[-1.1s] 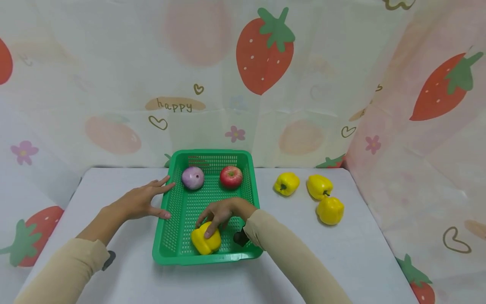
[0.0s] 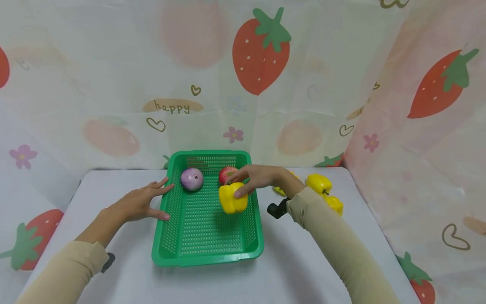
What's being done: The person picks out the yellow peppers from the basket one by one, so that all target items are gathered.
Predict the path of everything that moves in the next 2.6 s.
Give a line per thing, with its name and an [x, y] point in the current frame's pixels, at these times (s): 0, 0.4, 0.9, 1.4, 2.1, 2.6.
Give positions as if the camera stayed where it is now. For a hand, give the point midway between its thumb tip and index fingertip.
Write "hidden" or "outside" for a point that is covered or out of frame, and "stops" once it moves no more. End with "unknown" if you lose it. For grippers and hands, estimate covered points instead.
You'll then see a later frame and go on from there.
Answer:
yellow bell pepper: [233, 198] [261, 184] [284, 193] [290, 207] stops
right hand: [228, 189] [255, 175] [278, 184] [282, 196] [284, 197] [288, 192]

